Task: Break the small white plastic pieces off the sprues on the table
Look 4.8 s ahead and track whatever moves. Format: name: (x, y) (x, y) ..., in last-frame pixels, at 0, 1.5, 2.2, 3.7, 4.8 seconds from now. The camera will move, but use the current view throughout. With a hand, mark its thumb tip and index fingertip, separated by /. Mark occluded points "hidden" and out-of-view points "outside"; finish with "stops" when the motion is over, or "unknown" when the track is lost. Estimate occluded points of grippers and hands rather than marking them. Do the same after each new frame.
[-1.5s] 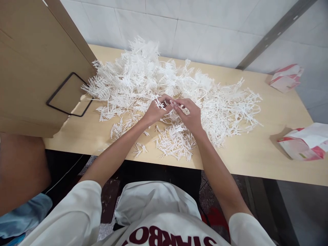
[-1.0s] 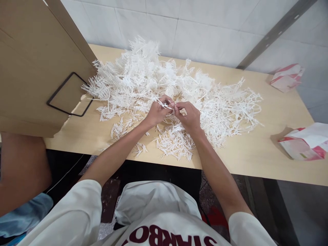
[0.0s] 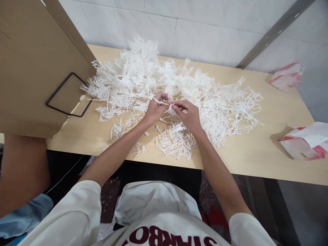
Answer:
left hand: (173, 102)/(169, 101) (174, 107)/(175, 106) (170, 99)/(169, 95) (174, 104)/(172, 105) (174, 105)/(174, 107)
right hand: (173, 106)/(172, 105) (173, 106)/(171, 104) (182, 101)/(177, 98) (173, 107)/(171, 108) (189, 101)/(183, 99)

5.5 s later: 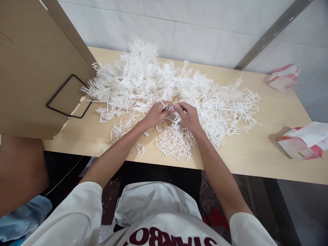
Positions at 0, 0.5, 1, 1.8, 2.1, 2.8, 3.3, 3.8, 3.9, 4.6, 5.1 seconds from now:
left hand: (174, 109)/(174, 108) (173, 112)/(172, 113) (173, 109)/(171, 108) (176, 107)/(175, 108) (175, 107)/(173, 109) (171, 108)/(168, 111) (169, 105)/(166, 108) (171, 106)/(171, 106) (172, 106)/(171, 107) (172, 108)/(171, 109) (172, 111)/(171, 111)
right hand: (175, 106)/(173, 108) (176, 111)/(176, 113) (178, 106)/(174, 101) (177, 107)/(178, 111) (175, 106)/(176, 111) (178, 108)/(176, 114) (182, 107)/(179, 114) (182, 102)/(177, 99) (178, 103)/(173, 103) (178, 106)/(176, 109) (174, 110)/(174, 111)

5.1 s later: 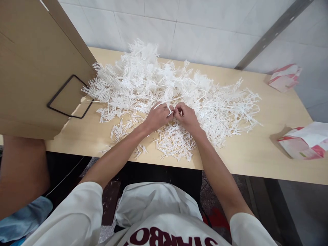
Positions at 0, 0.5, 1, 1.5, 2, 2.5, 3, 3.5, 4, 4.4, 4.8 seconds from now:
left hand: (173, 111)/(171, 112) (169, 103)/(170, 103) (170, 109)/(173, 108) (165, 103)/(166, 104) (164, 109)/(171, 105) (163, 114)/(172, 110) (163, 115)/(171, 111) (168, 104)/(170, 102) (170, 106)/(174, 104) (176, 109)/(176, 110) (177, 107)/(175, 111)
right hand: (175, 110)/(175, 111) (182, 103)/(177, 100) (178, 109)/(172, 108) (179, 109)/(179, 113) (172, 109)/(170, 105) (173, 112)/(172, 114) (173, 114)/(173, 118) (190, 100)/(187, 111) (175, 107)/(173, 104) (177, 107)/(175, 106) (178, 105)/(176, 106)

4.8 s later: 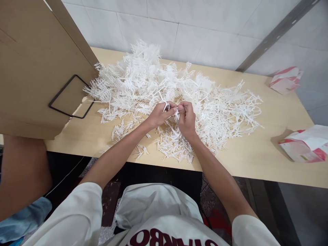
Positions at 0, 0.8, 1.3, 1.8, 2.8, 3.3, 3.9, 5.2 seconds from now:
left hand: (178, 108)/(176, 111) (178, 108)/(176, 111) (176, 109)/(174, 113) (175, 104)/(174, 107) (174, 101)/(171, 106) (180, 109)/(175, 106) (177, 110)/(175, 111) (174, 108)/(171, 110)
right hand: (180, 106)/(178, 106) (177, 107)/(177, 111) (177, 108)/(178, 115) (177, 107)/(174, 104) (181, 104)/(177, 100) (177, 107)/(176, 109) (187, 103)/(184, 108) (175, 110)/(174, 114)

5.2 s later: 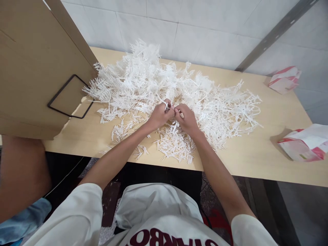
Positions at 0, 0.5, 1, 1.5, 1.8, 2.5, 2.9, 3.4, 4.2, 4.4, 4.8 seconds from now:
white branching plastic sprue: (171, 113) (172, 110) (174, 111) (166, 110) (175, 107) (208, 106) (259, 92) hidden hidden hidden hidden
left hand: (173, 108)/(170, 110) (173, 105)/(178, 102) (180, 111)/(180, 104) (171, 98)/(171, 97) (178, 112)/(178, 97) (172, 102)/(171, 99) (165, 93)/(164, 94) (166, 107)/(167, 103) unknown
right hand: (175, 110)/(174, 114) (181, 105)/(176, 100) (186, 101)/(183, 104) (175, 109)/(172, 103) (177, 106)/(177, 99) (220, 93)/(216, 94) (258, 99)/(259, 81) (208, 97)/(210, 88) (173, 117)/(168, 112) (172, 114)/(166, 111) (168, 121)/(163, 119)

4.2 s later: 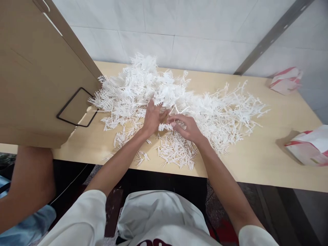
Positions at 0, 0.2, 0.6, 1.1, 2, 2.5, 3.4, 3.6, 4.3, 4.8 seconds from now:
white plastic sprue with sprigs: (166, 124) (169, 120) (168, 119) (170, 110) (178, 112) (173, 114) (174, 116) (172, 116) (172, 115) (173, 119)
right hand: (173, 124)/(167, 119) (172, 121)/(166, 118) (169, 127)/(164, 125) (202, 109)/(193, 113) (184, 111)/(183, 107) (182, 112)/(179, 108) (177, 114)/(178, 108) (178, 114)/(177, 111) (193, 106)/(187, 103) (177, 115)/(175, 115)

